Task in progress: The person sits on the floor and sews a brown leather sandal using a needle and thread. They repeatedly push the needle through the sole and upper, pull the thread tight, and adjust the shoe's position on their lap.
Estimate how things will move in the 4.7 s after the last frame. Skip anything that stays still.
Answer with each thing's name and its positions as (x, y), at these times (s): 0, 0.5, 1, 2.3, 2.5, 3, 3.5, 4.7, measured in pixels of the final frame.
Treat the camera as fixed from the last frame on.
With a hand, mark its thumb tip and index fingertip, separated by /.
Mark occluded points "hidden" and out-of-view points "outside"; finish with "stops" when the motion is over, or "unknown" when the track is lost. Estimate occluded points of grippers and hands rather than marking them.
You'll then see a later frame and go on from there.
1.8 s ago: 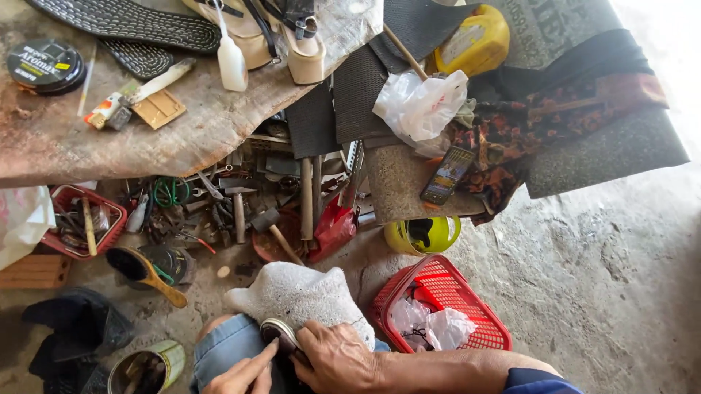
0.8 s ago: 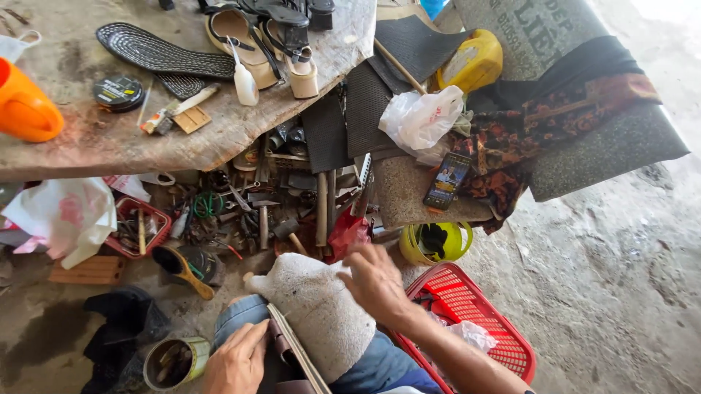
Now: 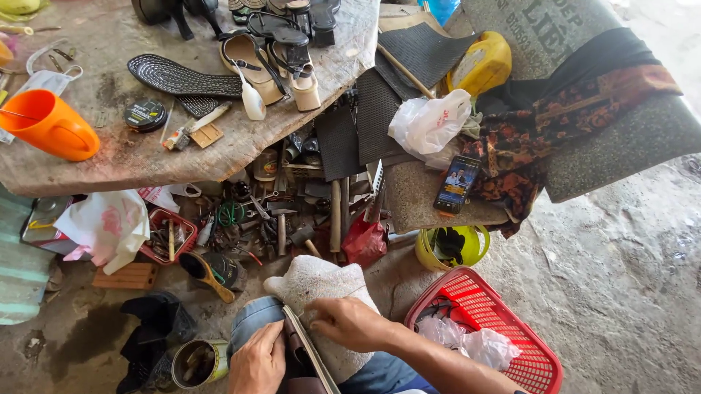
brown leather sandal: (306, 359) (308, 360) (306, 355) (314, 367) (323, 373) (323, 367) (316, 364) (314, 363)
stitching awl needle: hidden hidden hidden (260, 354) (261, 347) (263, 327) (258, 324) (248, 354)
left hand: (278, 337)/(285, 322) (287, 336)/(293, 323) (291, 335)/(292, 322) (281, 356)/(251, 382) (258, 375)/outside (254, 330)/(242, 376) (247, 324)/(244, 369) (272, 349)/(258, 340)
right hand: (315, 324)/(306, 309) (313, 313)/(312, 320) (312, 316)/(302, 310) (298, 318)/(283, 314) (310, 311)/(280, 308) (352, 322)/(337, 326) (278, 321)/(280, 314) (290, 324)/(294, 299)

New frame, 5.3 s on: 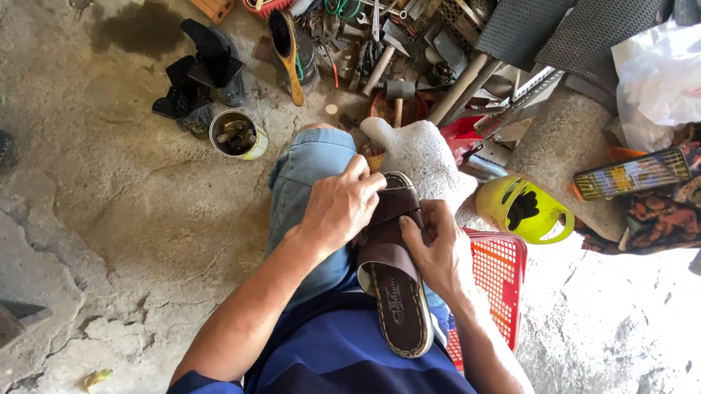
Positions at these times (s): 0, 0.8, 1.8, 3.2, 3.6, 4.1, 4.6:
brown leather sandal: (392, 263) (399, 268) (381, 258) (376, 256) (375, 259) (430, 274) (423, 277)
stitching awl needle: (339, 197) (372, 215) (345, 199) (377, 199) (326, 196) (360, 207) (393, 218)
left hand: (371, 191)/(382, 192) (372, 212)/(365, 232) (347, 201)/(357, 165) (364, 196)/(363, 199) (341, 204)/(344, 167) (343, 233)/(354, 213) (370, 242)/(395, 217)
right hand: (401, 221)/(412, 211) (407, 223)/(418, 216) (454, 209)/(476, 191) (444, 244)/(439, 272) (387, 276)/(400, 232) (403, 281)/(403, 248) (405, 281)/(407, 252)

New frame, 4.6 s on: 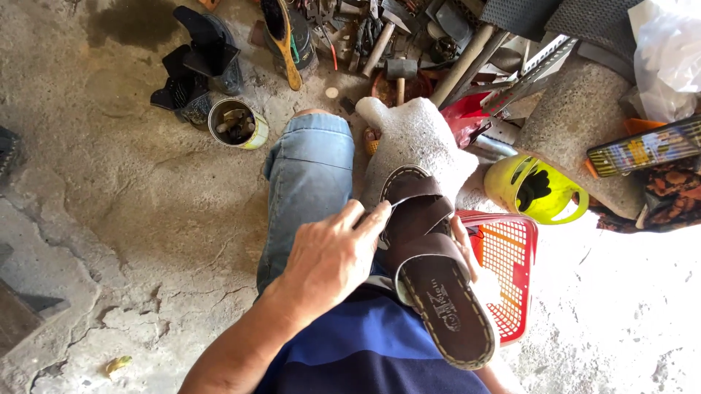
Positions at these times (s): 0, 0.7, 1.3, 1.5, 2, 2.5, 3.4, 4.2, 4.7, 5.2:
brown leather sandal: (429, 263) (443, 258) (448, 254) (456, 252) (463, 246) (446, 255) (389, 254) (391, 235) stops
stitching awl needle: (392, 205) (420, 182) (436, 178) (432, 181) (425, 187) (418, 192) (361, 191) (368, 179) hidden hidden
left hand: (369, 230)/(394, 203) (396, 199)/(414, 185) (412, 183)/(416, 186) (422, 179)/(421, 185) (420, 180)/(417, 191) (393, 212)/(408, 196) (342, 196)/(357, 192) (368, 184)/(382, 172) stops
right hand: (411, 266)/(412, 237) (408, 248)/(409, 225) (411, 241)/(411, 219) (421, 243)/(420, 216) (456, 257)/(450, 224) (463, 225)/(433, 207) (376, 224)/(395, 218) (379, 212)/(398, 210) stops

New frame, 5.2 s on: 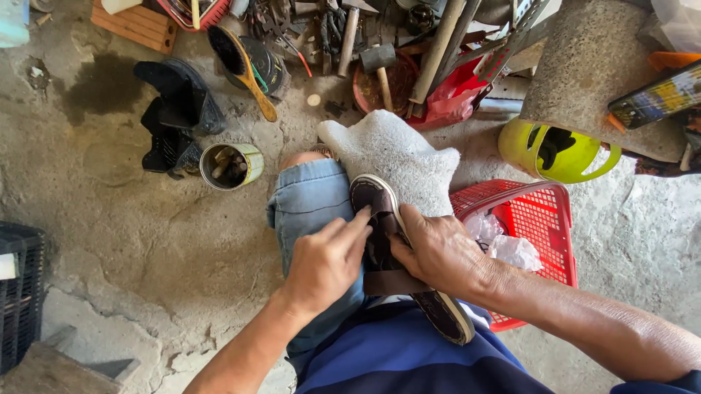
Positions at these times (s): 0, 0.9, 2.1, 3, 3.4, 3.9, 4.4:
brown leather sandal: (403, 265) (401, 264) (393, 264) (370, 306) (376, 318) (375, 307) (374, 306)
left hand: (367, 228)/(375, 210) (371, 225)/(376, 208) (377, 219)/(377, 208) (352, 224)/(358, 225) (355, 228)/(368, 219) (362, 222)/(368, 218) (381, 231)/(358, 229)
right hand: (390, 243)/(412, 232) (391, 240)/(412, 231) (389, 237)/(411, 231) (413, 214)/(407, 210) (429, 214)/(423, 202) (422, 223)/(407, 189) (426, 203)/(377, 200)

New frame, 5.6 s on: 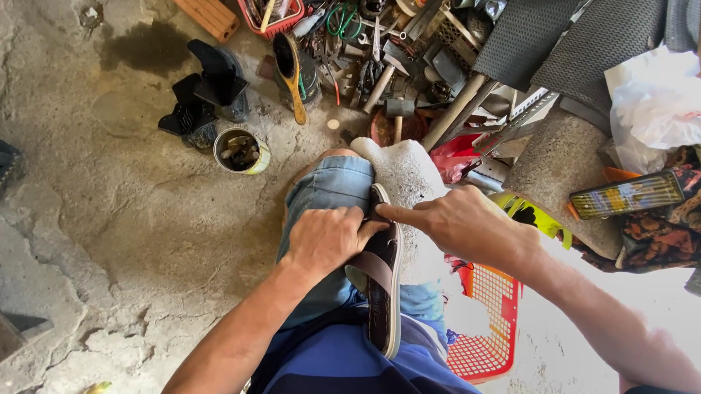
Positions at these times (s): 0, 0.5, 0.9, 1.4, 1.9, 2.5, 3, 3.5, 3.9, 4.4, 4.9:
stitching awl needle: hidden hidden (327, 222) (325, 233) (354, 265) (386, 280) (313, 245) (352, 223) (337, 232) (337, 217) (333, 214)
left hand: (382, 225)/(350, 228) (390, 220)/(368, 221) (346, 245)/(306, 243) (323, 241)/(322, 249) (379, 279)/(376, 267) (403, 284)/(390, 263) (329, 242)/(330, 239) (358, 229)/(358, 225) (357, 240)/(359, 241) (356, 233)/(358, 232) (352, 225)/(356, 226)
right hand: (431, 216)/(383, 211) (397, 230)/(370, 200) (403, 226)/(383, 200) (412, 235)/(409, 211) (376, 249)/(366, 251) (430, 254)/(394, 278) (438, 238)/(428, 215) (413, 245)/(418, 254) (383, 251)/(395, 219) (370, 231)/(367, 228) (371, 231)/(368, 225)

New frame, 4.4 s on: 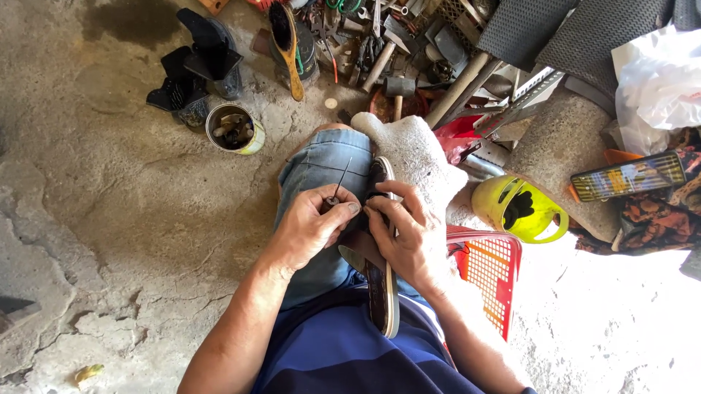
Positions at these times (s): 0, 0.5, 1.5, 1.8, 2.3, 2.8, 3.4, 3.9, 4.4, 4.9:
stitching awl needle: (336, 193) (332, 190) (351, 213) (345, 213) (353, 256) (362, 221) (368, 214) (356, 218) (351, 231) (347, 220)
left hand: (356, 209)/(358, 209) (353, 201)/(356, 203) (378, 213)/(387, 191) (366, 224)/(366, 225) (368, 241)/(349, 262) (354, 213)/(344, 222) (364, 210)/(347, 224) (367, 213)/(358, 216) (359, 222)/(372, 204) (354, 211)/(358, 202)
right hand: (371, 207)/(369, 204) (372, 206)/(370, 200) (387, 207)/(384, 205) (388, 206)/(394, 189) (383, 208)/(395, 180) (384, 225)/(400, 209) (396, 236)/(390, 218) (404, 236)/(395, 215) (383, 237)/(370, 221) (408, 239)/(414, 206)

